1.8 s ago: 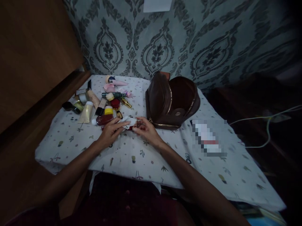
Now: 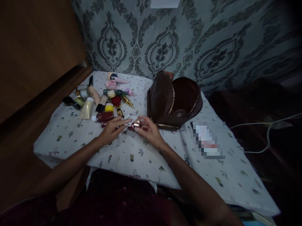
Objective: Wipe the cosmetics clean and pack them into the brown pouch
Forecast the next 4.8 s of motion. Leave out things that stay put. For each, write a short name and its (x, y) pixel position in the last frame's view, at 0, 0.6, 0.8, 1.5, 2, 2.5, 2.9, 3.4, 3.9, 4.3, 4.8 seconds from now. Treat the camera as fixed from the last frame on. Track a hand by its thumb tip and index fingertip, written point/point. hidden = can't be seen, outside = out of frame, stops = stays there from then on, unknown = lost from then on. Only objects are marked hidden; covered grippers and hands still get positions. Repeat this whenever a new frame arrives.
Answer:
red perfume bottle with metallic cap: (134, 126) (134, 127) (137, 127) (137, 129) (136, 124) (165, 107) (182, 82) hidden hidden hidden hidden
white wipe: (129, 121) (131, 121) (133, 124) (131, 122) (126, 129) (124, 132) (127, 135) (131, 136) (131, 138) (130, 137) (128, 137)
left hand: (126, 126)/(132, 120) (126, 127)/(133, 121) (127, 129)/(135, 123) (127, 130)/(135, 121) (127, 125)/(125, 131) (126, 123)/(123, 131) (129, 124)/(128, 133) (132, 127)/(131, 138) (133, 130)/(131, 137) (133, 129)/(129, 137) (132, 128)/(126, 135)
right hand: (135, 128)/(136, 119) (135, 130)/(137, 118) (138, 124)/(138, 122) (143, 123)/(137, 127) (136, 130)/(137, 120) (169, 115)/(170, 97) (180, 90)/(180, 87) unknown

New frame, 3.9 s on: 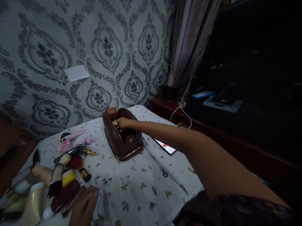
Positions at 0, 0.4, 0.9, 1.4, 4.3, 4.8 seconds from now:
white wipe: (100, 205) (98, 204) (94, 207) (83, 201) hidden (93, 185)
frosted jar with gold lid: (21, 188) (21, 188) (21, 188) (21, 188) (100, 176) (104, 175)
left hand: (97, 192)/(100, 202) (96, 191)/(98, 203) (94, 191)/(95, 203) (82, 193)/(78, 204) unknown
right hand: (108, 114)/(109, 113) (109, 124)/(115, 133) (95, 196)/(102, 200) (89, 182)/(92, 186) (99, 199)/(99, 170) (100, 198)/(100, 171)

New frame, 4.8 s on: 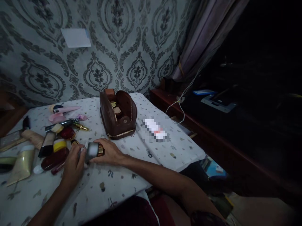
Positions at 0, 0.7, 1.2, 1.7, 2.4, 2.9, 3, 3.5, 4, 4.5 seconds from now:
white wipe: (84, 153) (78, 152) (77, 157) (83, 153) (83, 158) (81, 156) stops
frosted jar with gold lid: (94, 149) (95, 152) (94, 152) (94, 158) (95, 161) (94, 158) (94, 156) (94, 155) (96, 152) (95, 153)
left hand: (85, 150)/(86, 150) (78, 150)/(84, 146) (81, 155)/(86, 149) (82, 152)/(89, 151) (83, 151)/(86, 161) (84, 156)/(90, 150) (91, 162)/(92, 147) (91, 163)/(91, 147) stops
right hand: (89, 164)/(91, 143) (94, 161)/(93, 146) (93, 160)/(93, 143) (94, 166)/(90, 150) (94, 168)/(92, 156) (92, 157)/(91, 149) (92, 157)/(91, 148) (93, 157)/(92, 148) (94, 159)/(93, 147) (95, 161)/(93, 146)

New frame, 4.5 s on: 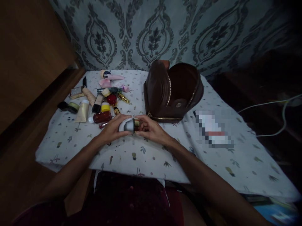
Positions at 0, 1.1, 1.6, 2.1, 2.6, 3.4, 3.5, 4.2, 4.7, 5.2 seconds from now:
white wipe: (124, 124) (129, 127) (126, 126) (125, 121) (119, 125) (130, 133) (130, 130) (124, 128) (128, 124) (126, 129)
frosted jar with gold lid: (131, 126) (135, 122) (134, 121) (133, 128) (128, 133) (137, 135) (138, 136) (130, 133) (132, 127) (133, 128)
left hand: (131, 133)/(133, 117) (123, 134)/(136, 133) (123, 132)/(131, 132) (122, 129)/(127, 128) (119, 129)/(124, 117) (126, 143)/(139, 140) (131, 146)/(141, 142) (133, 137)/(126, 125) (132, 134)/(137, 120) (127, 135)/(127, 125)
right hand: (135, 133)/(134, 119) (137, 120)/(137, 119) (139, 122)/(137, 116) (138, 128)/(133, 118) (128, 145)/(127, 122) (130, 142)/(127, 127) (131, 139)/(127, 126) (129, 142)/(127, 120) (130, 138)/(129, 118) (128, 138)/(130, 123)

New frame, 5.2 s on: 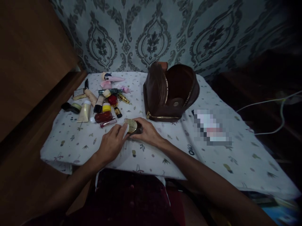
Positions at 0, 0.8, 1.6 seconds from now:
white wipe: (126, 127) (131, 133) (121, 129)
frosted jar with gold lid: (133, 127) (131, 127) (138, 113)
left hand: (127, 133)/(127, 124) (127, 145)/(136, 139) (116, 137)/(126, 134)
right hand: (129, 136)/(130, 122) (135, 137)/(128, 118) (133, 121)/(138, 107)

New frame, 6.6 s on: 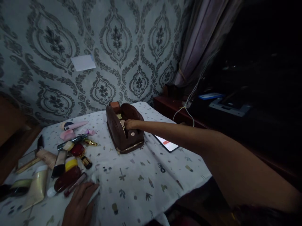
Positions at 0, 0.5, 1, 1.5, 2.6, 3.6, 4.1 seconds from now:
white wipe: (95, 189) (95, 186) (92, 186) (62, 191) (32, 172) hidden hidden
left hand: (89, 197)/(97, 186) (89, 198)/(98, 186) (87, 198)/(98, 186) (58, 194)/(70, 182) (42, 165)/(46, 166) unknown

